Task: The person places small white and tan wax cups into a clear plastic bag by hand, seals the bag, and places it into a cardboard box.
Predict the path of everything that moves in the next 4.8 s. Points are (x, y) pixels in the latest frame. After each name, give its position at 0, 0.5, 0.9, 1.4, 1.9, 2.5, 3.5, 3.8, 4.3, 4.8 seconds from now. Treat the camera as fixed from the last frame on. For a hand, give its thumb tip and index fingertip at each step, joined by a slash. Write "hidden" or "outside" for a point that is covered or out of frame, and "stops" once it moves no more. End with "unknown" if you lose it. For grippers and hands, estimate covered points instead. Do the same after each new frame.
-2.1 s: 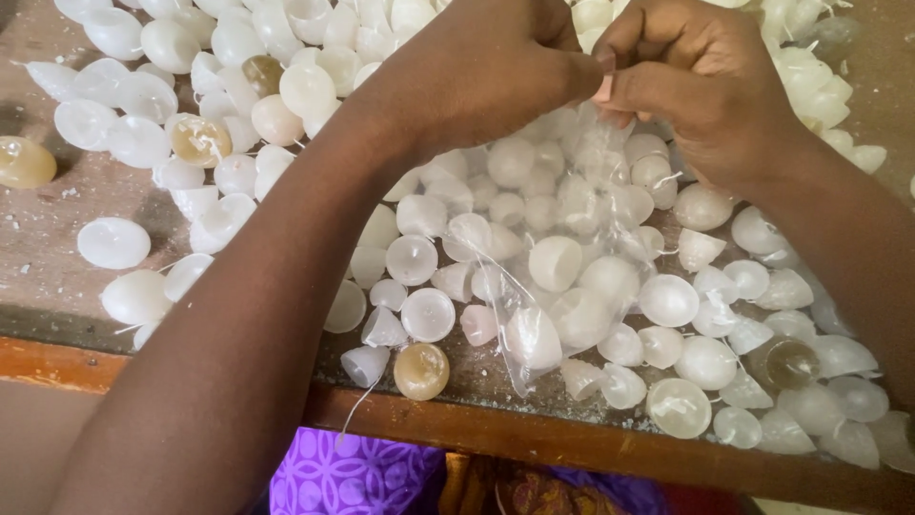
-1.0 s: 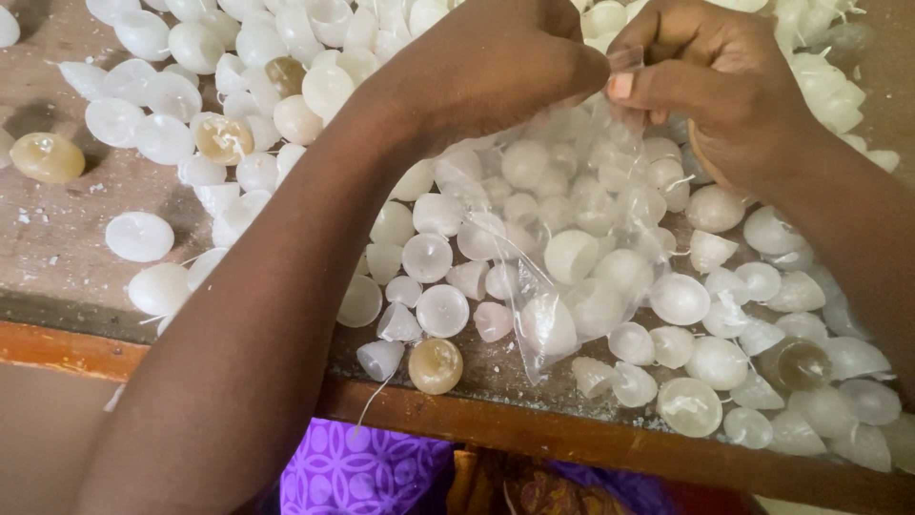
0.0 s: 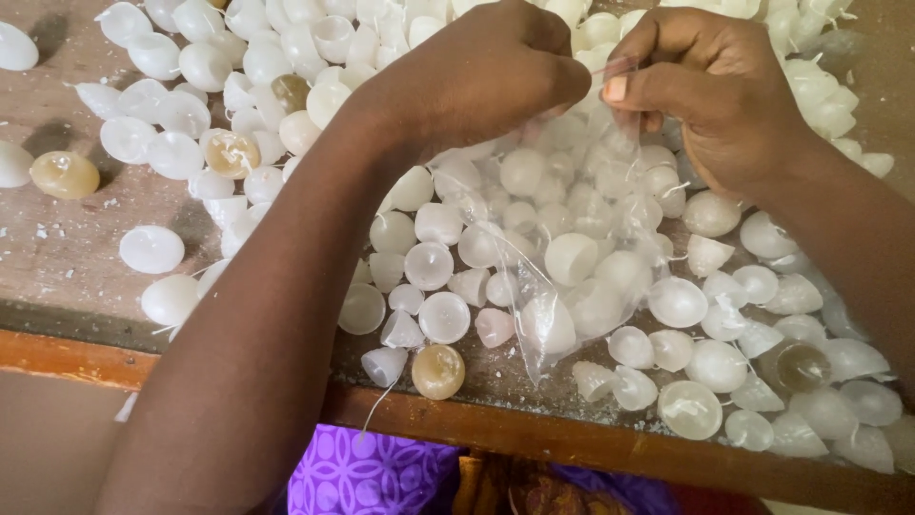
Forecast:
clear zip bag filled with white wax cups: (563, 240) (561, 229) (561, 225) (560, 220) (558, 217) (556, 208) (557, 195) (556, 194) (564, 189) (562, 188)
left hand: (571, 87)/(539, 111) (559, 86)/(537, 108) (548, 93)/(525, 117) (541, 94)/(527, 110) (535, 104)/(534, 100) (519, 97)/(510, 110) (511, 85)/(488, 96) (510, 83)/(490, 95) (514, 82)/(489, 108) (511, 81)/(496, 107)
right hand: (619, 86)/(623, 93) (627, 80)/(633, 86) (631, 78)/(635, 83) (628, 75)/(633, 85) (631, 75)/(633, 85) (632, 70)/(637, 83) (643, 65)/(648, 75) stops

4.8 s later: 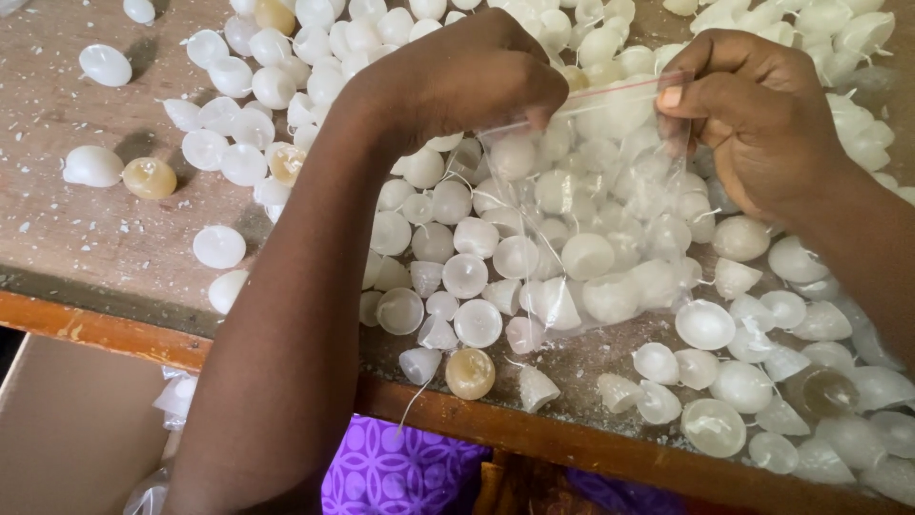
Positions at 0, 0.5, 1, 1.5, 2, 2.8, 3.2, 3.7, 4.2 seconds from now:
left hand: (543, 107)/(528, 129) (530, 113)/(512, 130) (513, 103)/(494, 118) (506, 110)/(485, 121) (501, 108)/(488, 117) (489, 109)/(482, 101) (518, 109)/(511, 109) (529, 109)/(511, 119) (517, 108)/(509, 109)
right hand: (677, 95)/(679, 107) (679, 94)/(683, 108) (682, 98)/(683, 107) (688, 96)/(694, 108) (698, 92)/(695, 96) (692, 92)/(694, 99) stops

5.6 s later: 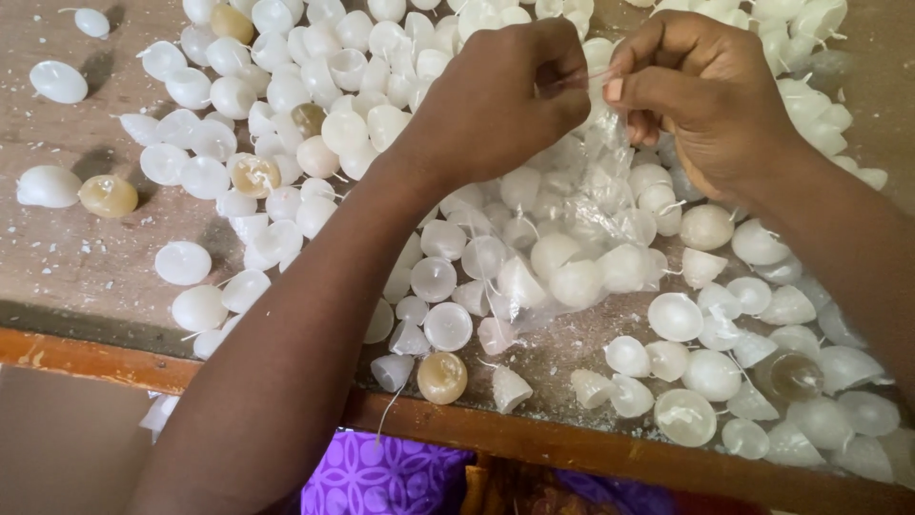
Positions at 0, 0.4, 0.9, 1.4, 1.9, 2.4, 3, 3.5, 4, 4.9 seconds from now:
clear zip bag filled with white wax cups: (569, 207) (567, 205) (568, 210) (562, 193) (557, 184) (567, 157) (578, 74) (593, 56) (580, 69) (555, 117)
left hand: (579, 95)/(564, 81) (579, 85)/(564, 78) (589, 88)/(569, 81) (521, 89)/(508, 89) (443, 99)/(441, 99) (473, 40)/(443, 42) (528, 21)/(529, 40) (584, 12)/outside (581, 59)/(569, 52) (535, 48)/(533, 32)
right hand: (617, 86)/(623, 81) (625, 76)/(629, 79) (615, 91)/(614, 84) (641, 64)/(643, 74) (652, 58)/(650, 68) (608, 81)/(616, 70) (661, 18)/(629, 12) (646, 39)/(612, 48) (647, 34)/(618, 53) (606, 85)/(585, 50)

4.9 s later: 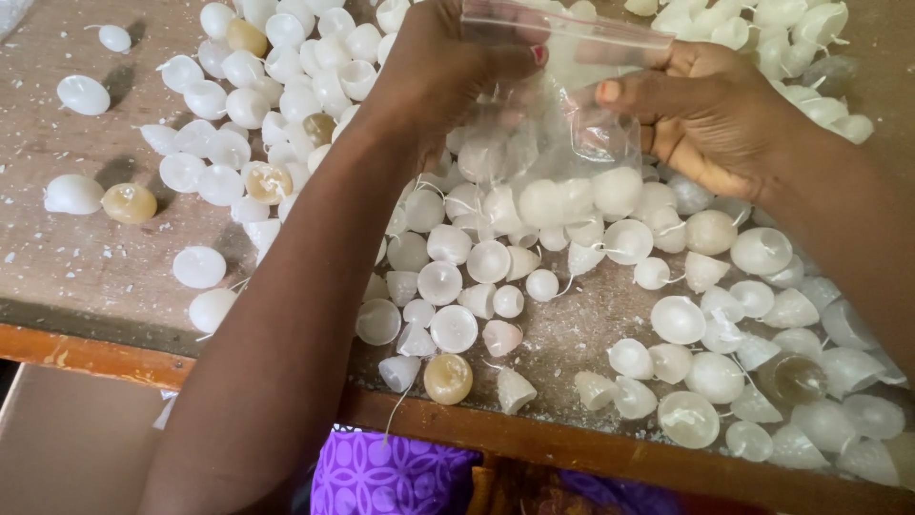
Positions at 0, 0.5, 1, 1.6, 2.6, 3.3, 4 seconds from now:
clear zip bag filled with white wax cups: (560, 126) (568, 139) (560, 146) (572, 133) (590, 92) (552, 64) (585, 71)
left hand: (539, 62)/(538, 48) (512, 88)/(504, 69) (478, 81)/(480, 79) (523, 42)/(504, 62) (562, 46)/(570, 25) (486, 18)/(517, 1) (579, 66)/(577, 18)
right hand: (608, 95)/(588, 63) (635, 57)/(637, 46) (676, 48)/(622, 76) (618, 88)/(608, 44) (638, 67)/(618, 45) (591, 148)/(594, 37) (659, 28)/(632, 57)

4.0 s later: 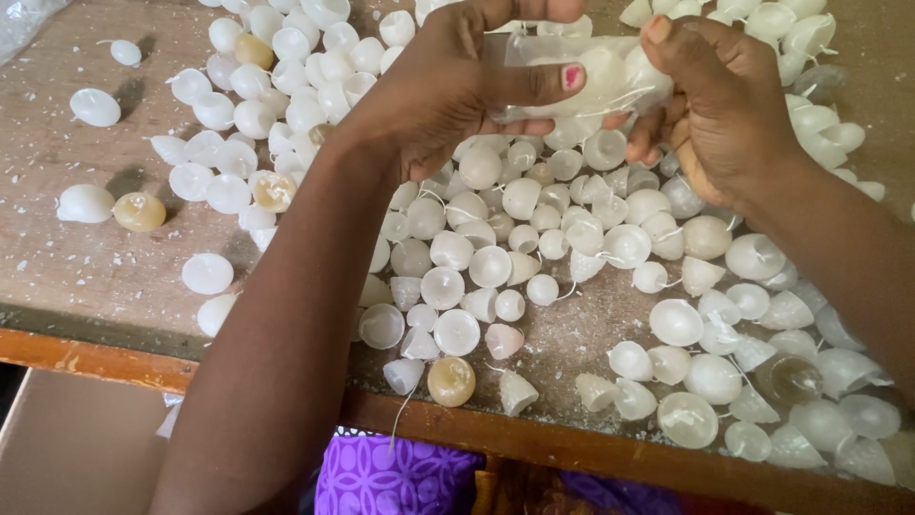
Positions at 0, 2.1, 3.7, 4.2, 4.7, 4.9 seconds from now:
clear zip bag filled with white wax cups: (586, 74) (591, 135) hidden (232, 462) (175, 508) (175, 508)
left hand: (580, 70)/(578, 22) (572, 86)/(590, 72) outside (286, 433)/(286, 419) (362, 509)/(339, 480) (328, 509)/(324, 499)
right hand: (660, 32)/(633, 61) (785, 466)/(759, 436) unknown

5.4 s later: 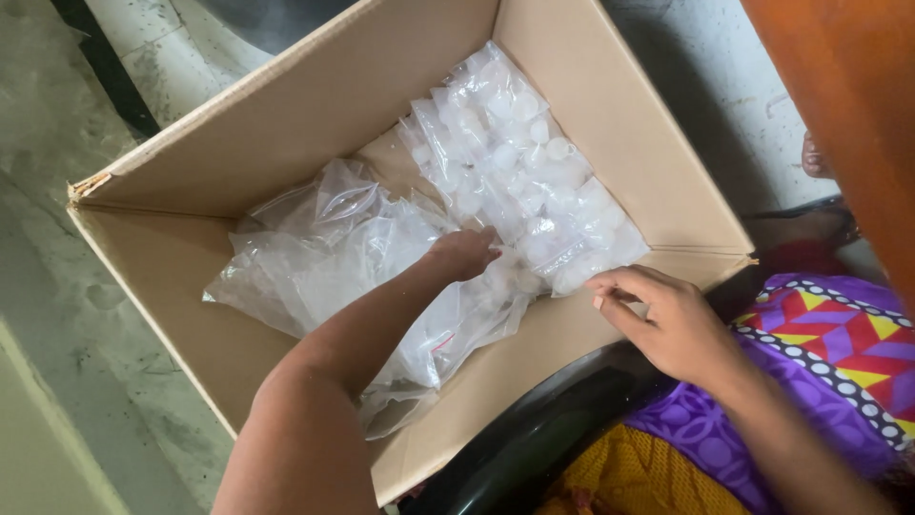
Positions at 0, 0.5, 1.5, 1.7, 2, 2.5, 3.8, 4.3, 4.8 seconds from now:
left hand: (495, 255)/(489, 239) (434, 249)/(431, 230) outside unknown
right hand: (599, 302)/(595, 285) (613, 298)/(607, 280) outside outside unknown

